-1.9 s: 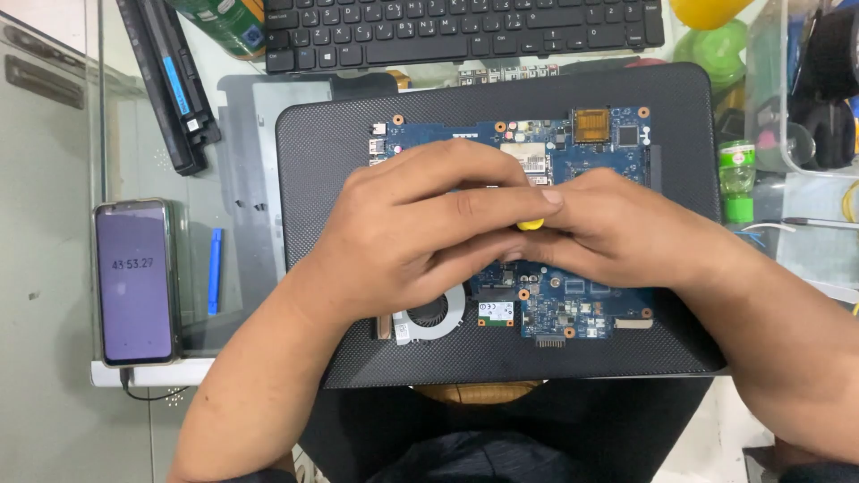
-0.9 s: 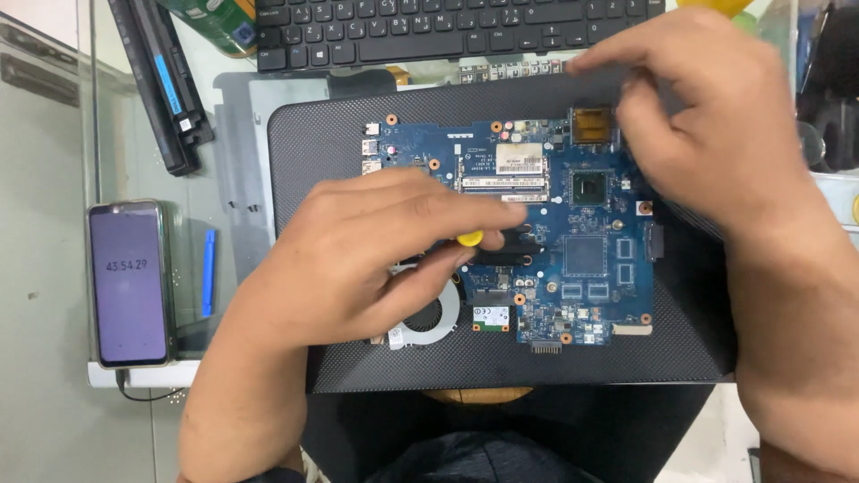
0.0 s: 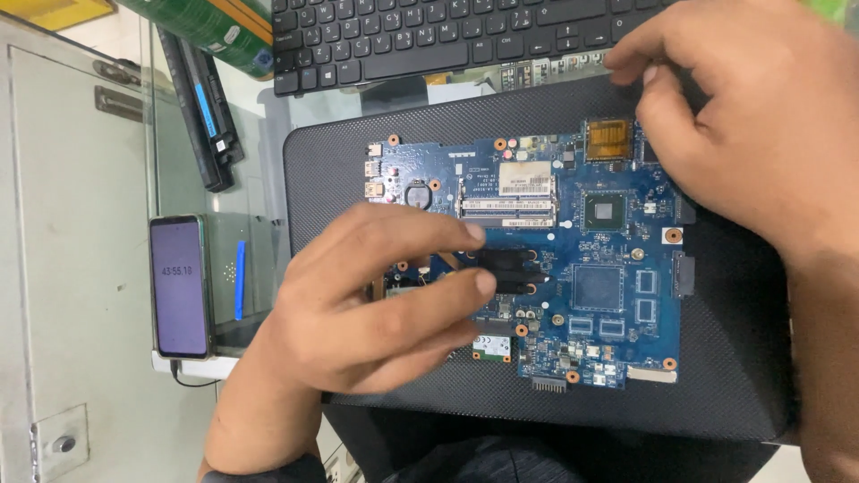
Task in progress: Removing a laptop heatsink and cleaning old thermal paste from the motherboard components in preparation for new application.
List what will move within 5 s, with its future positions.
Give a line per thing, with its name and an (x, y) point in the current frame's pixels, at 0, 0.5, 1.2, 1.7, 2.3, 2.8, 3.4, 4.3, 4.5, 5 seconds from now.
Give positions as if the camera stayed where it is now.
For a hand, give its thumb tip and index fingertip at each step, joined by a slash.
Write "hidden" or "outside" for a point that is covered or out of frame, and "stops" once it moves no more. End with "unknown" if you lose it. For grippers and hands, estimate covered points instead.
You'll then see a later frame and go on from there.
black screwdriver with yellow cap: (429, 323) (424, 320) (286, 134) (307, 133) (473, 252) (487, 263) (508, 255) (492, 229) stops
left hand: (460, 327)/(486, 286) (498, 338)/(434, 308) (292, 117)/(323, 110) (336, 130)/(352, 134) (502, 263)/(504, 250) (517, 269)/(510, 251) (547, 309)/(459, 267) (504, 257)/(498, 236) (493, 241)/(481, 217) (477, 246)/(475, 227)
right hand: (658, 71)/(626, 62) (651, 80)/(620, 74) (566, 186)/(529, 166) (585, 179)/(529, 164) (534, 257)/(528, 257) (534, 247)/(553, 265) (523, 283)/(527, 260) (514, 283)/(518, 269) (497, 260)/(519, 262) (491, 248)/(506, 246)

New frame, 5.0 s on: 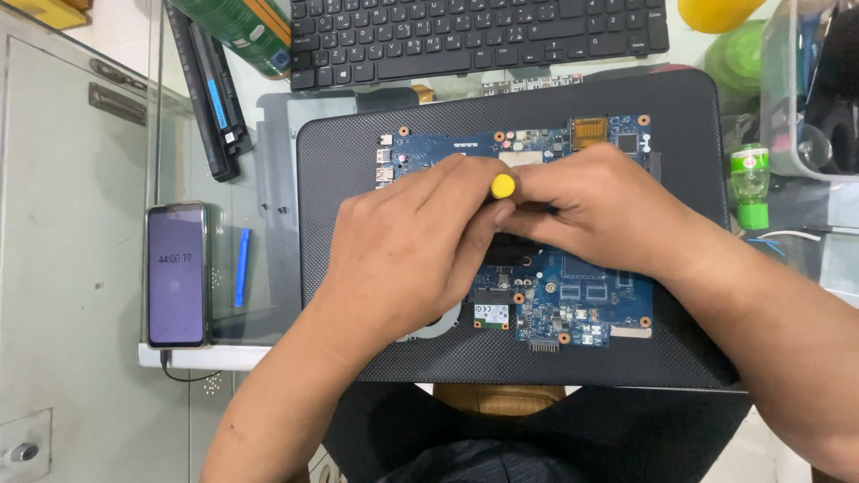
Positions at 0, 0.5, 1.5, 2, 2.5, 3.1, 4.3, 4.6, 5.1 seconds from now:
black screwdriver with yellow cap: (501, 192) (467, 218) (500, 219) (523, 217) (525, 219) (531, 255) (525, 189) (508, 206) (509, 211)
left hand: (498, 197)/(492, 186) (497, 215)/(458, 213) (529, 210)/(496, 219) (544, 223)/(529, 218) (550, 223)/(524, 218) (584, 244)/(515, 252) (505, 205)/(519, 187) (489, 219)/(501, 200) (485, 218)/(501, 204)
right hand: (496, 219)/(509, 218) (479, 244)/(470, 224) (509, 236)/(512, 240) (538, 263)/(530, 250) (536, 263)/(534, 249) (535, 282)/(525, 246) (513, 213)/(506, 205) (504, 241)/(493, 229) (499, 245)/(511, 242)

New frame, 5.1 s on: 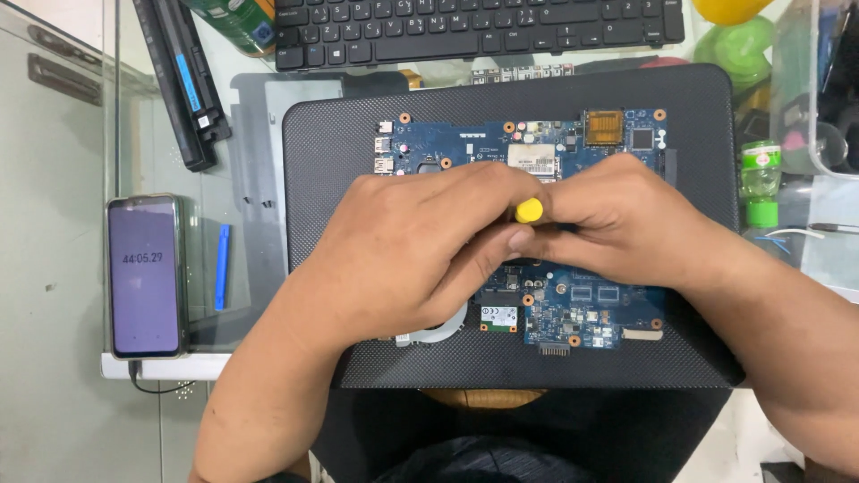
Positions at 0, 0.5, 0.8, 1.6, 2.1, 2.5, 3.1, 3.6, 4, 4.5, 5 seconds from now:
black screwdriver with yellow cap: (529, 213) (525, 220) (478, 262) (495, 226) (505, 174) (538, 193) (542, 189) (549, 189) (572, 215) (544, 192) (538, 190)
left hand: (511, 223)/(526, 207) (508, 234)/(527, 212) (502, 246)/(474, 250) (519, 229)/(453, 226) (502, 191)/(502, 172) (533, 210)/(540, 191) (538, 205)/(547, 183) (596, 213)/(577, 91) (592, 219)/(525, 225) (566, 212)/(564, 171) (547, 207)/(530, 176)
right hand: (513, 248)/(523, 244) (510, 255)/(511, 245) (515, 274)/(489, 272) (495, 262)/(499, 235) (503, 210)/(517, 208) (555, 219)/(555, 216) (563, 213)/(561, 210) (555, 222)/(564, 201) (558, 244)/(547, 216) (536, 220)/(539, 203) (525, 214)/(518, 208)

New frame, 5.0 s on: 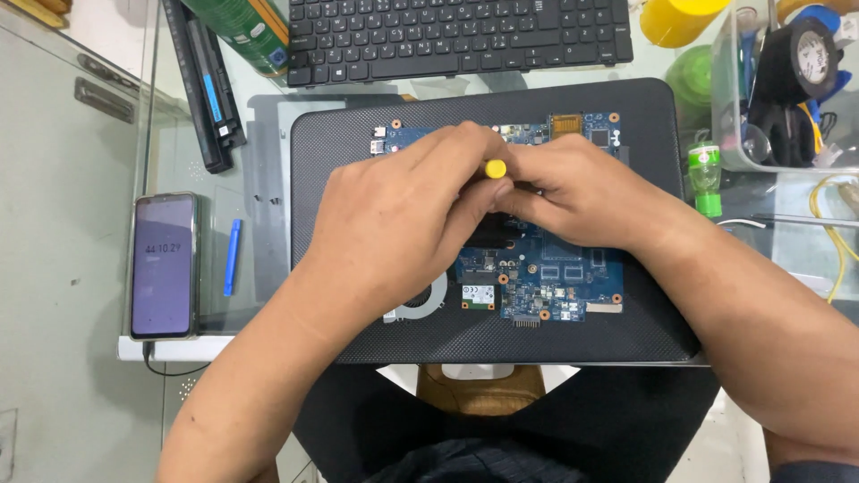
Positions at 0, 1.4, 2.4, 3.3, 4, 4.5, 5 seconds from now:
black screwdriver with yellow cap: (495, 174) hidden (496, 201) (517, 188) (516, 190) (529, 219) (533, 224)
left hand: (495, 180)/(482, 157) (523, 186)/(450, 206) (520, 219)/(440, 233) (539, 202)/(519, 183) (538, 204)/(513, 185) (552, 219)/(481, 239) (573, 242)/(475, 258)
right hand: (490, 200)/(486, 195) (482, 234)/(495, 229) (476, 222)/(498, 219) (521, 240)/(517, 232) (521, 237)/(515, 231) (523, 243)/(538, 227) (522, 257)/(521, 234)

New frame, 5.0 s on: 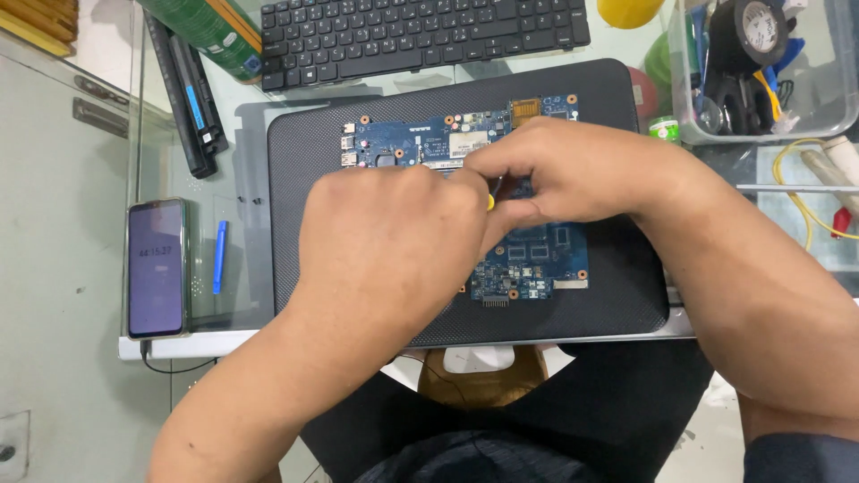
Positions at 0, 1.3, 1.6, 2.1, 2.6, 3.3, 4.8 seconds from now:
black screwdriver with yellow cap: (490, 203) (486, 127) (490, 125) (489, 121) (487, 128) (482, 132) (503, 121)
copper heatsink with heat pipe: hidden (388, 211) (378, 207) (293, 200) (264, 230) (275, 236) (286, 241)
left hand: (529, 217)/(434, 238) (391, 205)/(397, 198) (386, 201)/(381, 201) (309, 179)/(307, 184) (275, 216)/(281, 215) (287, 227)/(291, 225) (234, 307)/(243, 293)
right hand: (482, 236)/(483, 214) (485, 157)/(484, 150) (489, 154)/(476, 141) (490, 150)/(508, 147) (490, 156)/(498, 153) (486, 160)/(506, 158) (525, 128)/(528, 116)

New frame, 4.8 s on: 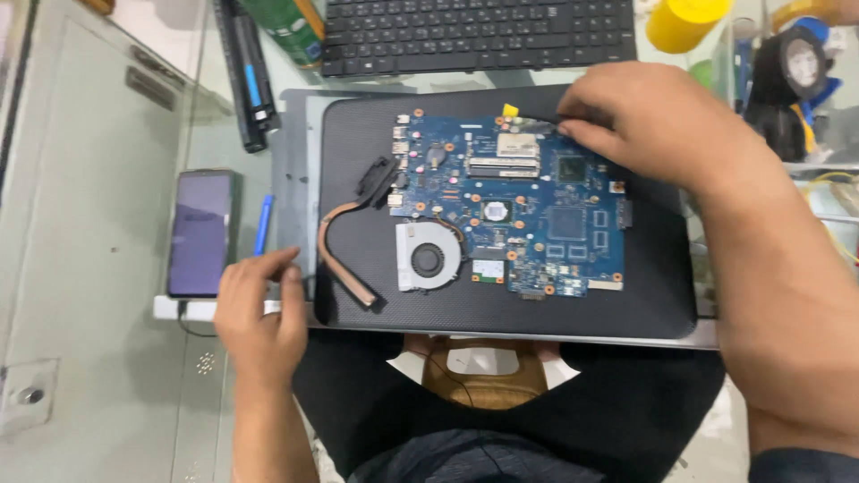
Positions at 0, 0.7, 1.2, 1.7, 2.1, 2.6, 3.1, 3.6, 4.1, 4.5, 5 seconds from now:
copper heatsink with heat pipe: (340, 211) (330, 207) (279, 191) (336, 237) (336, 222) (287, 192) (304, 205) (327, 192) stops
left hand: (286, 268)/(295, 256) (345, 201)/(348, 198) (300, 184)/(302, 190) (330, 222)/(333, 244) (342, 213)/(341, 230) (294, 191)/(301, 187) (310, 216)/(319, 223) (338, 206)/(343, 213) (365, 257)/(381, 257) (387, 260)/(403, 252) (386, 261)/(373, 276)

